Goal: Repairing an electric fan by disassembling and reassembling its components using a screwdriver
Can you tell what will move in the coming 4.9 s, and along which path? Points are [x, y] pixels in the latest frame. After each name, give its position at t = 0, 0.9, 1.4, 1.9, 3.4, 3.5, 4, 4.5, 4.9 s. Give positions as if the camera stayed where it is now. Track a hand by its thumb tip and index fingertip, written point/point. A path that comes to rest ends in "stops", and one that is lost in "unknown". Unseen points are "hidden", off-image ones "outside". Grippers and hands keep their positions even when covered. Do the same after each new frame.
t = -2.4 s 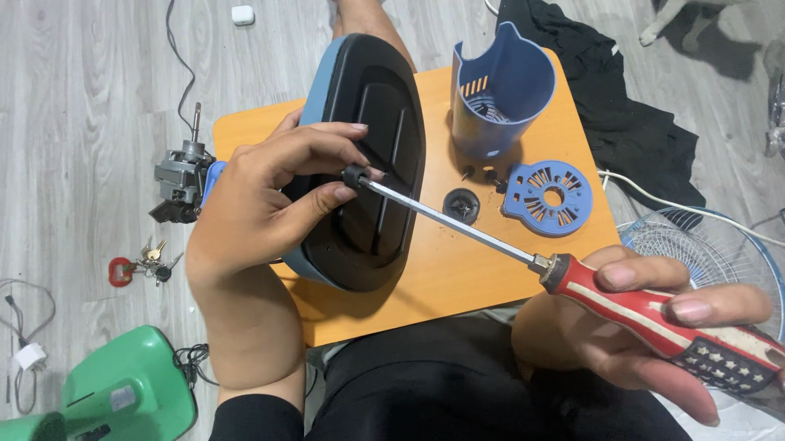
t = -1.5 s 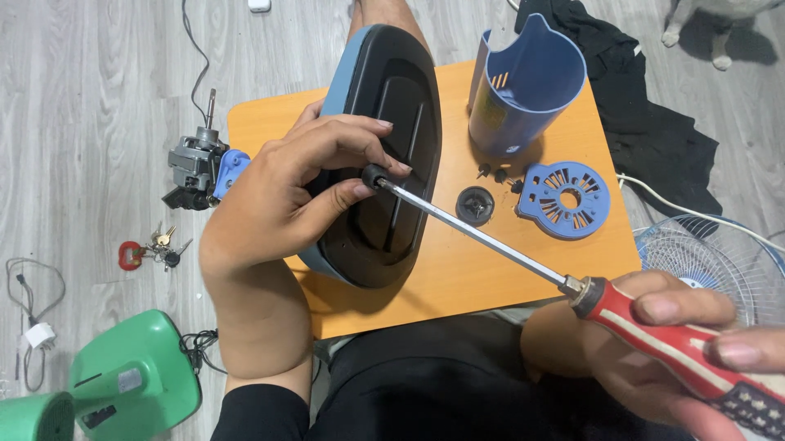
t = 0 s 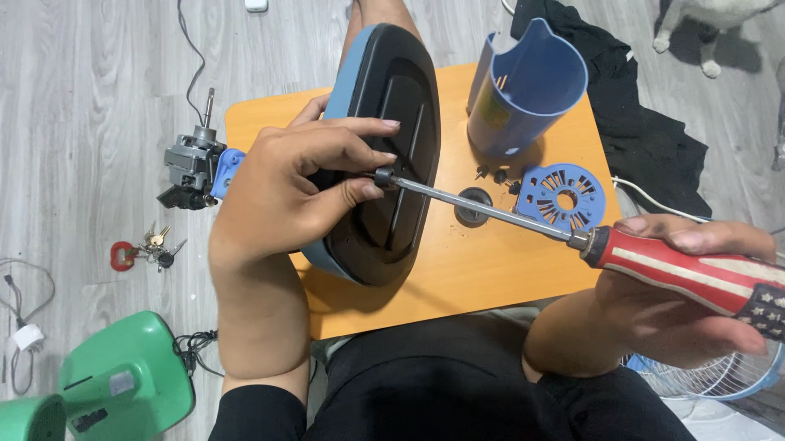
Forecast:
red flag-pattern screwdriver: [601, 247] [594, 215] [598, 257] [591, 254] [621, 205] [627, 206] [618, 206] [614, 232] [501, 257]
blue and black fan base with neck and motor: [380, 153] [379, 154] [379, 163] [375, 157] [356, 194] [358, 194] [367, 192] stops
small black rubber foot with screw: [384, 178] [404, 163] [423, 235] [418, 232] [500, 145] [498, 146] [402, 175] hidden hidden
left hand: [370, 193]/[367, 185] [391, 187]/[402, 139] [355, 207]/[401, 152] [361, 176]/[374, 93] [385, 188]/[399, 123] [400, 211]/[414, 153] [420, 204]/[427, 155] [407, 186]/[417, 160] [403, 180]/[415, 149]
right hand: [663, 293]/[730, 306] [723, 281]/[712, 210] [703, 289]/[694, 247] [711, 282]/[698, 231] [701, 253]/[703, 218] [707, 254]/[700, 208] [704, 255]/[699, 204] [658, 303]/[688, 280] [499, 320]/[511, 322]

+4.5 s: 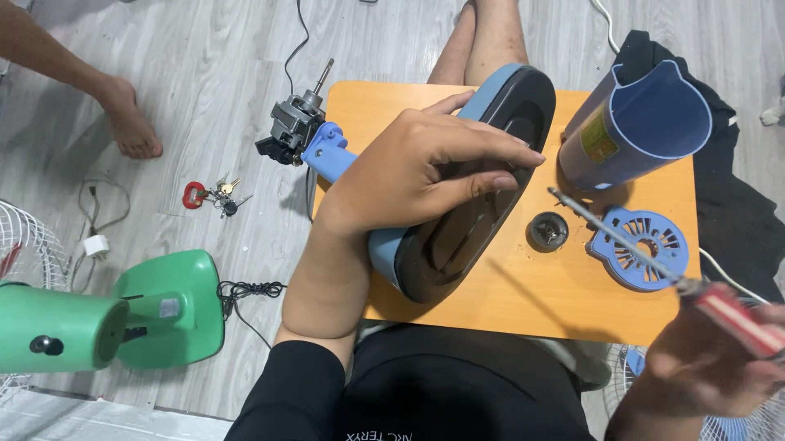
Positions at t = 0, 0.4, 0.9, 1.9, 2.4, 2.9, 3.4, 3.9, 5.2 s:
red flag-pattern screwdriver: [684, 287] [545, 285] [528, 282] [497, 243] stops
small black rubber foot with screw: hidden hidden hidden [515, 188] [549, 222] [544, 239] [540, 255] [535, 270] [535, 270]
left hand: [510, 189]/[529, 167] [509, 182]/[531, 155] [502, 179]/[524, 154] [494, 204]/[526, 159] [497, 199]/[533, 151] [477, 160]/[498, 54] [443, 182]/[502, 65] [485, 108]/[518, 68] [496, 105]/[528, 62]
right hand: [716, 370]/[762, 354] [529, 346]/[543, 351] [500, 341]/[505, 344] [499, 217]/[537, 196] [529, 225]/[558, 210] [552, 282]/[558, 260] [514, 219]/[553, 177] [379, 310]/[441, 200] [382, 297]/[412, 208]

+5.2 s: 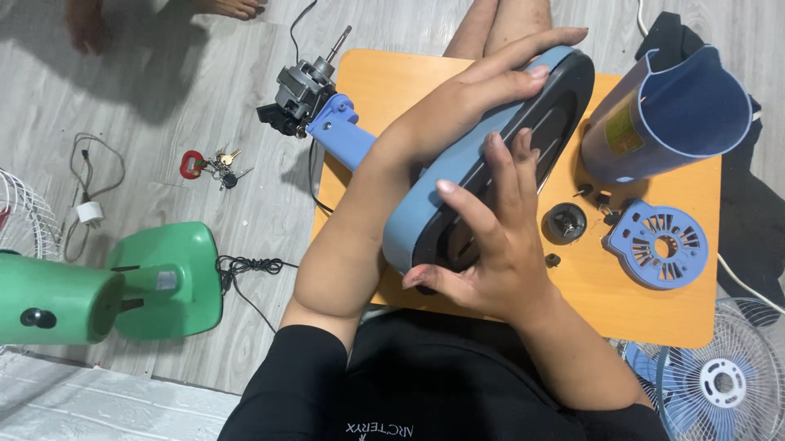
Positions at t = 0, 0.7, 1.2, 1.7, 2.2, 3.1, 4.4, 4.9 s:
left hand: [537, 81]/[575, 36] [515, 132]/[567, 37] [518, 126]/[554, 8] [526, 152]/[559, 30] [495, 149]/[557, 44] [488, 148]/[569, 51] [488, 154]/[566, 94] [483, 159]/[563, 83]
right hand: [397, 280]/[437, 187] [594, 67]/[616, 15] [578, 34]/[545, 38] [591, 37]/[556, 44] [610, 52]/[568, 73] [456, 274]/[493, 220] [461, 388]/[445, 404] [518, 327]/[507, 316]

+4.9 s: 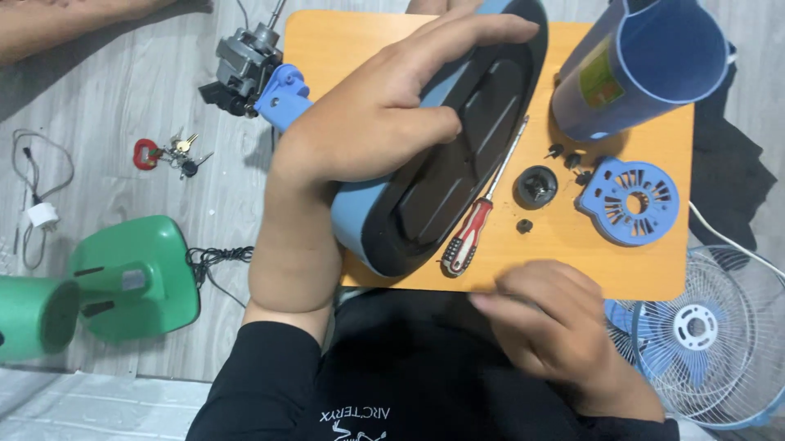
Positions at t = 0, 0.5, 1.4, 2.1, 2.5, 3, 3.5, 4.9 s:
red flag-pattern screwdriver: [486, 201] [487, 205] [612, 303] [621, 285] [630, 282] [630, 286] [703, 345] [576, 180]
blue and black fan base with neck and motor: [444, 141] [451, 142] [448, 148] [446, 149] [445, 152] [443, 154] [442, 154] [425, 144]
small black rubber foot with screw: [524, 225] [524, 225] [524, 225] [524, 225] [524, 225] [524, 225] [524, 225] [539, 152]
left hand: [434, 134]/[516, 32] [433, 129]/[519, 33] [442, 125]/[505, 24] [477, 118]/[535, 77] [480, 116]/[531, 69] [480, 114]/[532, 63] [482, 113]/[531, 62] [512, 173]/[534, 138]
right hand: [493, 308]/[479, 299] [460, 263]/[451, 240] [624, 375]/[707, 367] [666, 343]/[731, 310] [668, 337]/[756, 318] [663, 337]/[757, 325] [671, 320]/[768, 320] [526, 176]/[584, 86]

